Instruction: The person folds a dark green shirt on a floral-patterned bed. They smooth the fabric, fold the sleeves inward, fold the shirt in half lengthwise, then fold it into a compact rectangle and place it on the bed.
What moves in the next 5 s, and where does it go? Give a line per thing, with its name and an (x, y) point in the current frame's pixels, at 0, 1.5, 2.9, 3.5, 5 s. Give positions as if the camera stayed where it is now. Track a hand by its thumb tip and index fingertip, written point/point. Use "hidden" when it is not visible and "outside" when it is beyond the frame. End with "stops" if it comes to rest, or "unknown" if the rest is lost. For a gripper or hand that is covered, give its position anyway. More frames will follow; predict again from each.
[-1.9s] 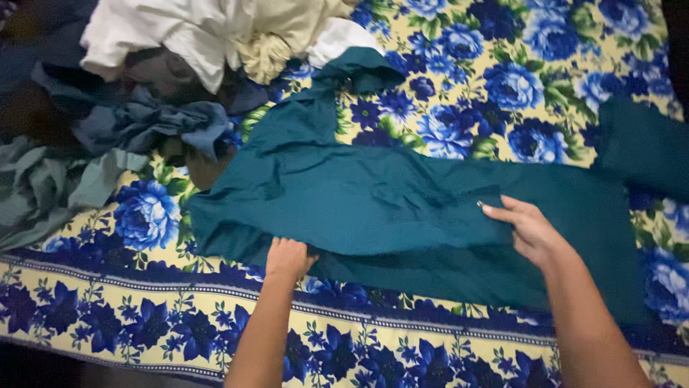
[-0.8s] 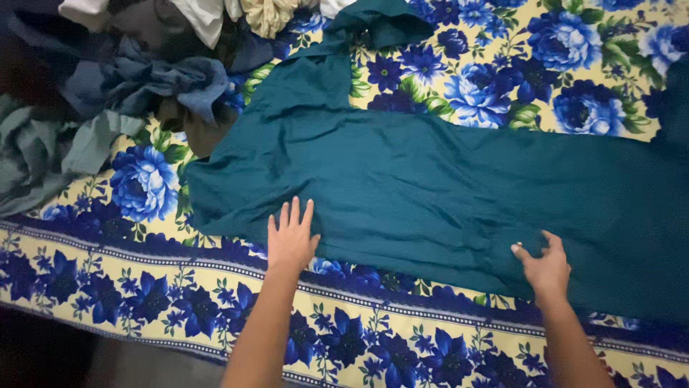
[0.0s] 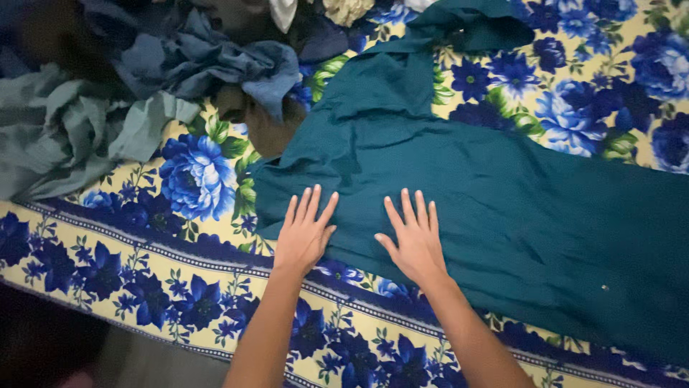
dark green long-sleeved shirt: (495, 216) (446, 215) (499, 227) (503, 240) (504, 241)
left hand: (334, 226)/(335, 193) (277, 228)/(275, 224) (383, 259)/(389, 212) (407, 235)/(386, 212) (427, 133)/(427, 134)
right hand: (377, 234)/(388, 198) (355, 274)/(360, 274) (410, 272)/(432, 228) (433, 258)/(445, 229) (584, 198)/(587, 189)

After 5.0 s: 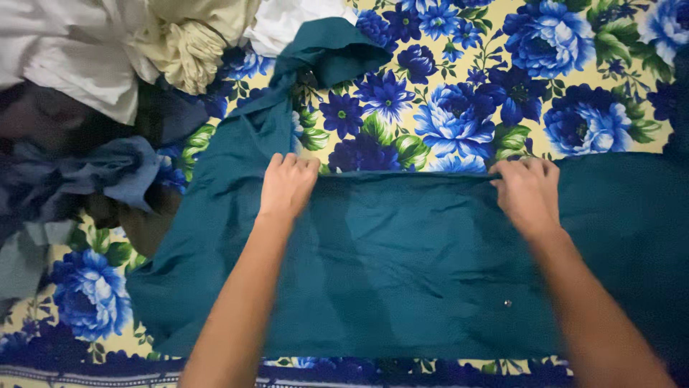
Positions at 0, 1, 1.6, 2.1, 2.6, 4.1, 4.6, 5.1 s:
dark green long-sleeved shirt: (420, 259) (416, 283) (416, 280) (411, 286) (414, 294) (424, 304) (425, 309) (430, 311)
left hand: (307, 172)/(308, 172) (326, 285)/(309, 285) (353, 284)/(340, 277) (478, 277)/(467, 273) (574, 276)/(558, 267) (680, 337)/(684, 317) (681, 277)/(674, 260) outside
right hand: (494, 182)/(494, 173) (512, 291)/(507, 284) (528, 286)/(530, 274) (649, 259)/(650, 239) outside outside outside outside

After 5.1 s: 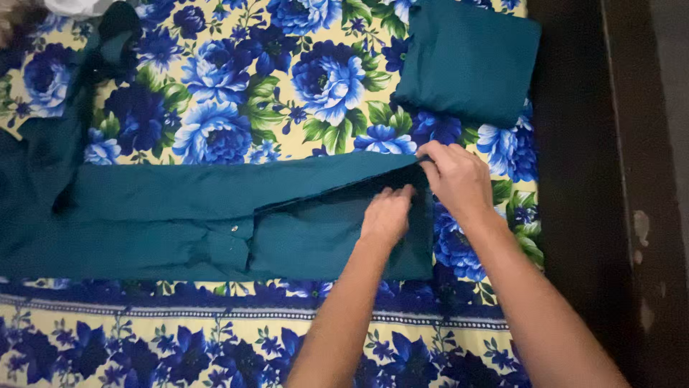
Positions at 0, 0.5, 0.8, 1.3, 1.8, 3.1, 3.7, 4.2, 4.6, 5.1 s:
dark green long-sleeved shirt: (162, 221) (168, 220) (168, 219) (173, 217) (194, 214) (201, 214) (201, 214) (201, 214) (201, 214) (191, 234)
left hand: (405, 204)/(412, 191) (276, 210)/(278, 202) (269, 238)/(278, 229) (272, 259)/(282, 247) (268, 256)/(260, 225) (46, 375)/(24, 337) outside (23, 267)/(14, 238) outside outside
right hand: (423, 163)/(424, 155) (435, 205)/(436, 198) (431, 239)/(430, 234) (429, 261)/(424, 246) (376, 233)/(384, 209) (164, 316)/(177, 289) (99, 232)/(110, 212) (105, 193)/(116, 181) (97, 192)/(109, 178) (71, 151)/(77, 143)

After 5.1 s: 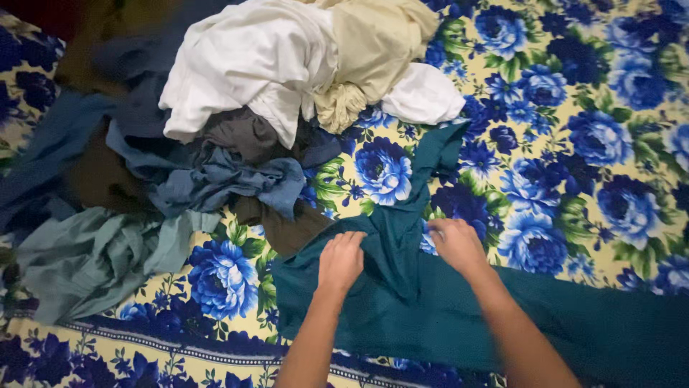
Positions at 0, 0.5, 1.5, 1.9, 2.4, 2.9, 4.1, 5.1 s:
dark green long-sleeved shirt: (474, 313) (475, 314) (485, 302) (480, 303) (476, 307) (478, 311) (481, 315) (479, 326)
left hand: (358, 250)/(363, 235) (345, 232)/(349, 224) (320, 254)/(316, 248) (323, 262)/(325, 252) (314, 282)/(313, 256) (321, 236)/(300, 231) (290, 235)/(288, 223) (398, 194)/(392, 188)
right hand: (431, 234)/(430, 225) (415, 223)/(398, 199) (424, 298)/(421, 280) (417, 309)/(413, 290) (417, 308)/(414, 299) (447, 306)/(463, 297) (512, 294)/(498, 297) (455, 217)/(455, 212)

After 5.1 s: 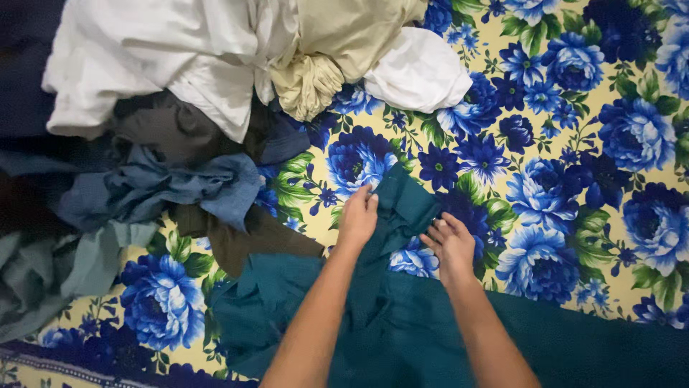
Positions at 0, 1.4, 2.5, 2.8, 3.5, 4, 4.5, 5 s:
dark green long-sleeved shirt: (463, 334) outside outside outside outside outside outside outside
left hand: (374, 197)/(369, 187) outside/(458, 294) outside outside outside outside outside (341, 375)/(343, 334)
right hand: (442, 224)/(442, 216) (485, 364)/(481, 349) outside outside outside outside outside outside

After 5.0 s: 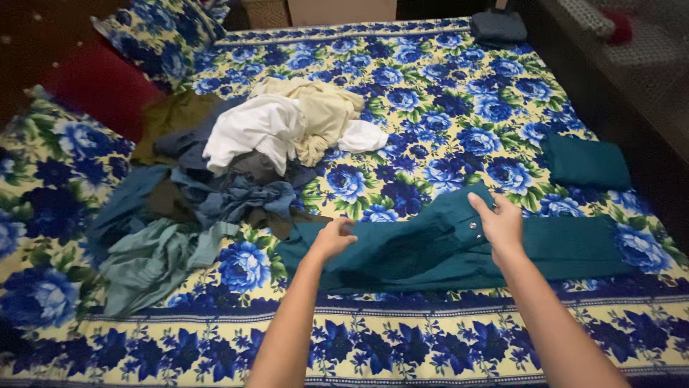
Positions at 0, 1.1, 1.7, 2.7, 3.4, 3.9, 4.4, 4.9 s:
dark green long-sleeved shirt: (447, 250) (467, 257) (456, 258) (459, 259) (453, 250) (454, 251) (447, 249) (408, 239)
left hand: (354, 240)/(352, 223) (381, 264)/(373, 246) (340, 249)/(340, 244) (325, 230)/(323, 230) (352, 225)/(346, 215) (390, 272)/(373, 242) (362, 250)/(349, 234) (293, 236)/(275, 232)
right hand: (472, 197)/(475, 194) (536, 237)/(540, 243) (537, 249)/(540, 256) (530, 247)/(534, 250) (497, 232)/(510, 222) (427, 261)/(438, 237) (421, 254)/(435, 234) (320, 231)/(327, 216)

